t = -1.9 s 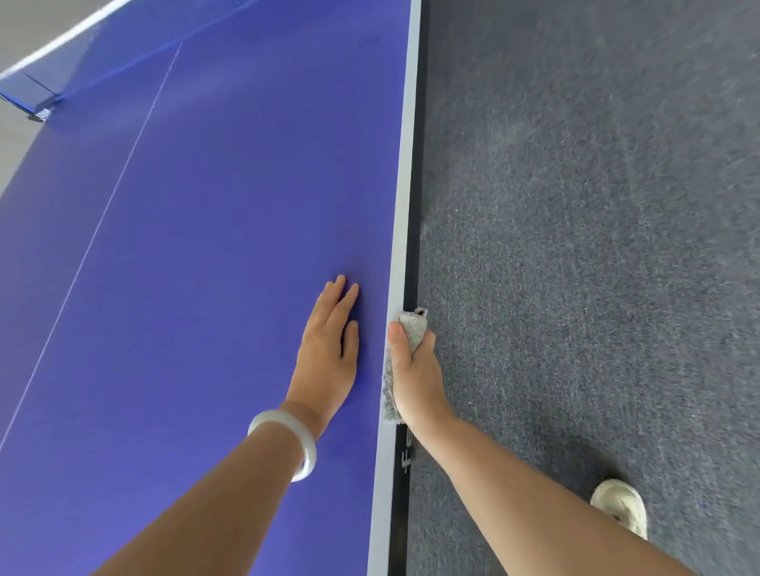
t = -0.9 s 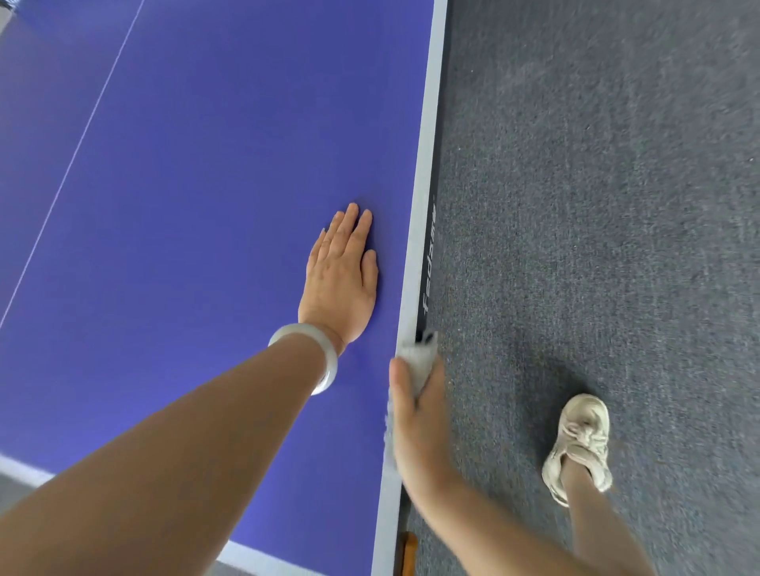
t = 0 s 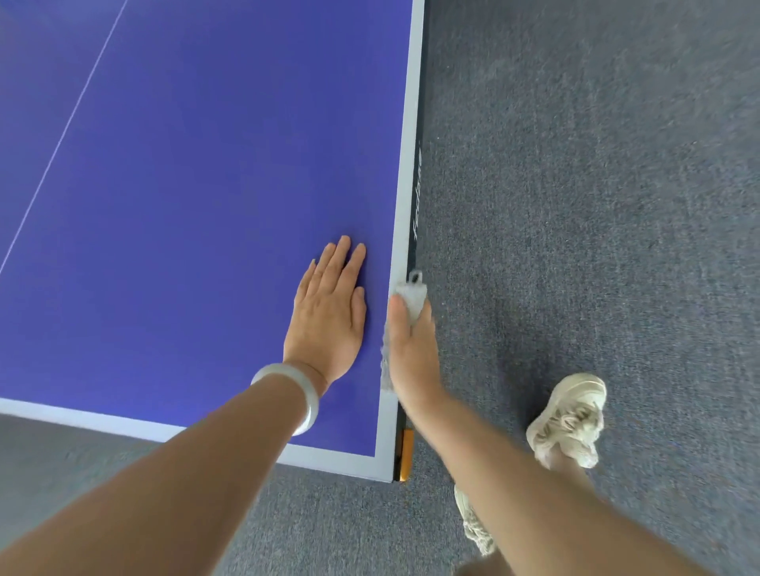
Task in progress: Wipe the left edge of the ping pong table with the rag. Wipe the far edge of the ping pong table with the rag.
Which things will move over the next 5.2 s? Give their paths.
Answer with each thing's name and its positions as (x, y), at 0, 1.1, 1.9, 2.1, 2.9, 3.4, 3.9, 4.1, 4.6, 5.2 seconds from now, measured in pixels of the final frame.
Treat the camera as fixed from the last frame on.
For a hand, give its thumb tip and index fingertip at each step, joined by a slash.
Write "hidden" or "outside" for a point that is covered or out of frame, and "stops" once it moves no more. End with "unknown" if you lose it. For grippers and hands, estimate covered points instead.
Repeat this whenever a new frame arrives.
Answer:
gray rag: (407, 309) (407, 314) (401, 325) (400, 270) (541, 219) outside outside outside outside outside
left hand: (357, 286)/(356, 247) (353, 290)/(353, 250) (355, 287)/(355, 248) (354, 286)/(355, 247) (417, 248)/(415, 230) outside outside outside outside outside
right hand: (392, 297)/(400, 296) (391, 314)/(409, 296) (377, 322)/(409, 307) (383, 267)/(410, 272) (565, 210)/(540, 207) outside outside outside outside outside

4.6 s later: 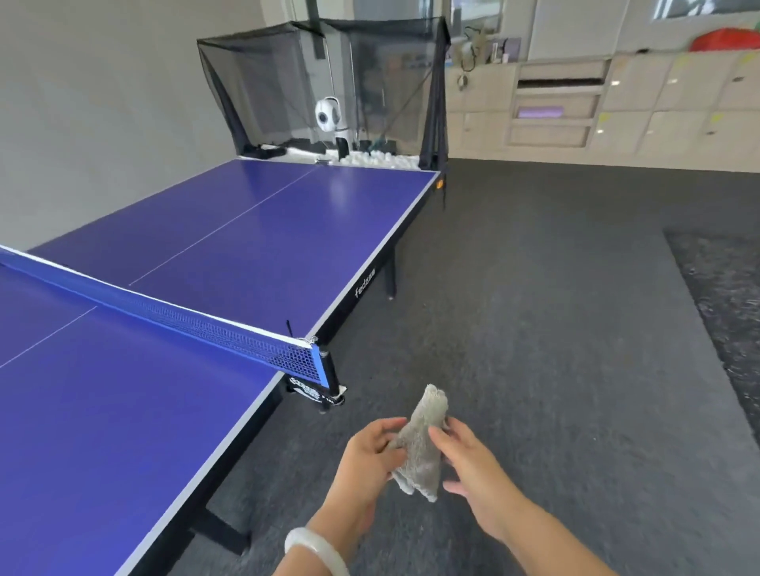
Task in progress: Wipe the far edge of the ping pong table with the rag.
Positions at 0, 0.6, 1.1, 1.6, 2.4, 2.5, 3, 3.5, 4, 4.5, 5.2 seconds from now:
gray rag: (420, 445) (375, 303) (336, 279) (333, 281) (331, 291) (331, 287) (340, 286) (343, 335) (315, 343) (302, 345) (331, 306)
left hand: (401, 459)/(409, 427) (361, 316)/(352, 287) (333, 286)/(320, 276) (325, 292)/(331, 287) (313, 295)/(303, 282) (309, 291)/(309, 274) (322, 283)/(322, 286) (307, 293)/(312, 297) (319, 297)/(320, 288) (331, 291)/(332, 282) (334, 276)/(336, 265)
right hand: (426, 427)/(428, 415) (382, 295)/(379, 302) (348, 267)/(345, 268) (343, 261)/(332, 266) (346, 290)/(340, 280) (345, 280)/(337, 274) (353, 280)/(353, 273) (348, 330)/(344, 333) (320, 342)/(315, 338) (295, 334)/(317, 346) (327, 294)/(348, 307)

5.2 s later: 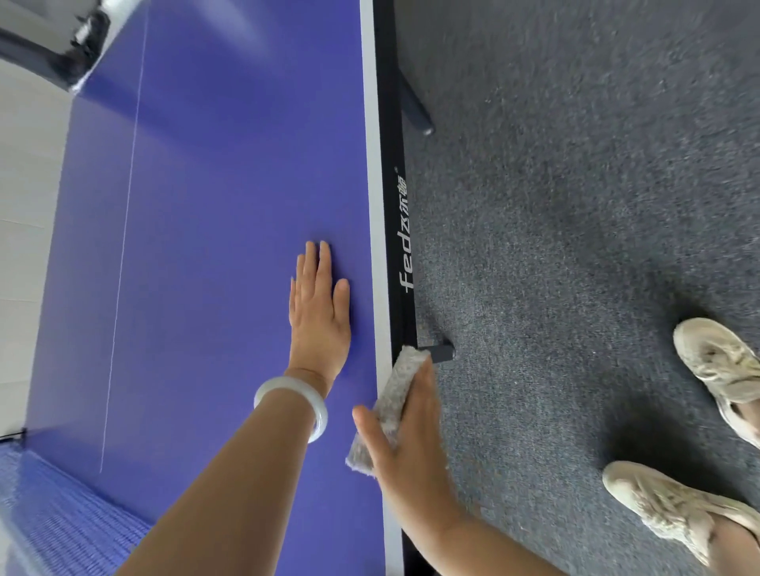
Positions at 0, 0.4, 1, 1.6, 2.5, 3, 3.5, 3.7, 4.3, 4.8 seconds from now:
gray rag: (388, 409) (389, 248) (393, 195) (387, 184) (387, 105) (387, 43) (381, 20) (382, 27) (374, 14) outside
left hand: (334, 280)/(318, 245) (329, 282)/(321, 247) (329, 279)/(321, 243) (324, 241)/(326, 233) (313, 121)/(294, 102) (311, 121)/(294, 105) (313, 120)/(294, 105) (316, 122)/(300, 120) outside outside
right hand: (355, 408)/(422, 346) (367, 238)/(409, 220) (371, 191)/(398, 187) (358, 180)/(396, 165) (362, 91)/(391, 94) (361, 32)/(377, 53) (356, 14)/(370, 26) (356, 21)/(374, 34) outside/(383, 12) outside

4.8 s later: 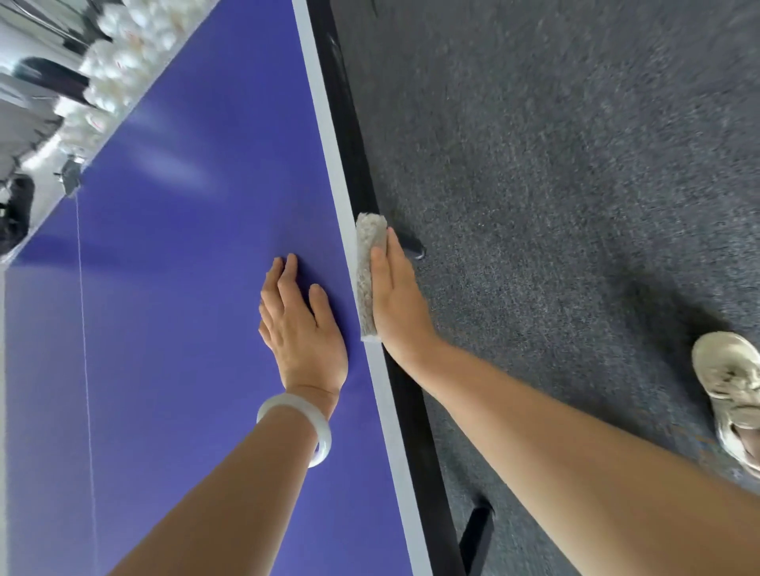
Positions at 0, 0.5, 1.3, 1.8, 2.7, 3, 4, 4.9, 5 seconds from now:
gray rag: (369, 273) (355, 216) (368, 267) (356, 202) (351, 201) (326, 84) outside (299, 12) (301, 20)
left hand: (308, 290)/(290, 260) (309, 289)/(290, 258) (306, 290)/(290, 259) (306, 288)/(290, 260) (271, 106)/(257, 84) (268, 104)/(258, 84) (273, 115)/(260, 87) (274, 116)/(260, 90) (270, 110)/(259, 88)
right hand: (374, 247)/(382, 224) (362, 185)/(372, 185) (341, 248)/(377, 227) (329, 187)/(354, 179) (326, 168)/(366, 170) (306, 57)/(344, 64) outside outside (287, 6)/outside

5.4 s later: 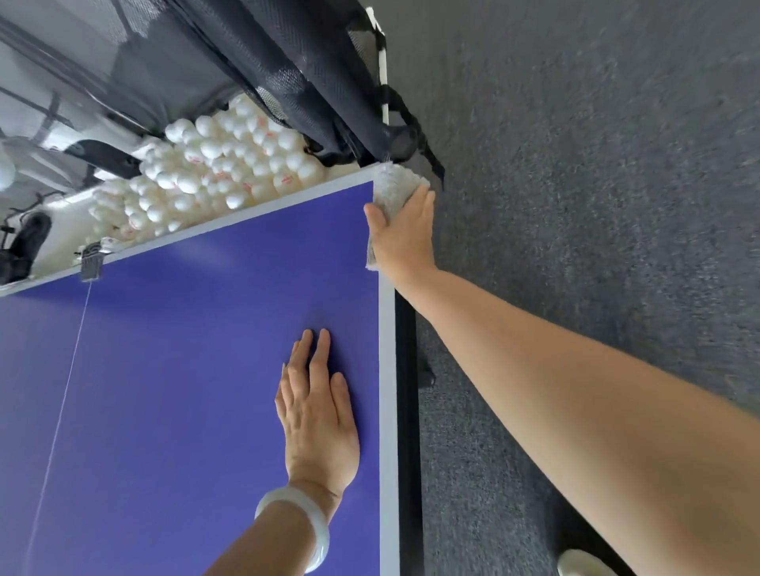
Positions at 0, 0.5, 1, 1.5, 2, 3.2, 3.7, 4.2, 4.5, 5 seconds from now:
gray rag: (392, 202) (394, 309) (398, 371) (399, 293) (400, 444) (401, 479) (405, 569) outside outside outside
left hand: (329, 377)/(321, 334) (331, 375)/(323, 332) (335, 377)/(323, 334) (331, 376)/(322, 336) (332, 376)/(327, 338) outside/(329, 524) outside/(327, 529) outside/(324, 528) outside/(321, 524) outside
right hand: (368, 204)/(426, 188) (375, 294)/(412, 288) (375, 356)/(407, 338) (377, 282)/(394, 284) (377, 432)/(398, 425) (384, 477)/(399, 460) (385, 565)/(405, 524) outside outside outside

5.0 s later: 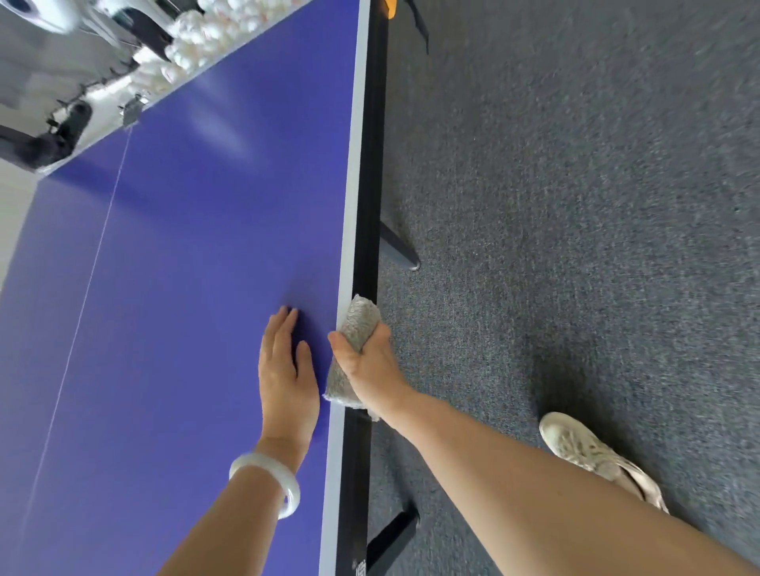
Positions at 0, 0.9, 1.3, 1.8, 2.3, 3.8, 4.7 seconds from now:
gray rag: (354, 347) (361, 338) (352, 476) (357, 488) (358, 530) outside outside
left hand: (295, 347)/(291, 313) (286, 407)/(285, 366) (289, 409)/(288, 366) (288, 406)/(287, 365) (288, 407)/(288, 364) outside outside
right hand: (330, 333)/(359, 325) (343, 326)/(358, 330) (332, 458)/(346, 437) (335, 472)/(352, 441) (334, 519)/(351, 482) outside outside

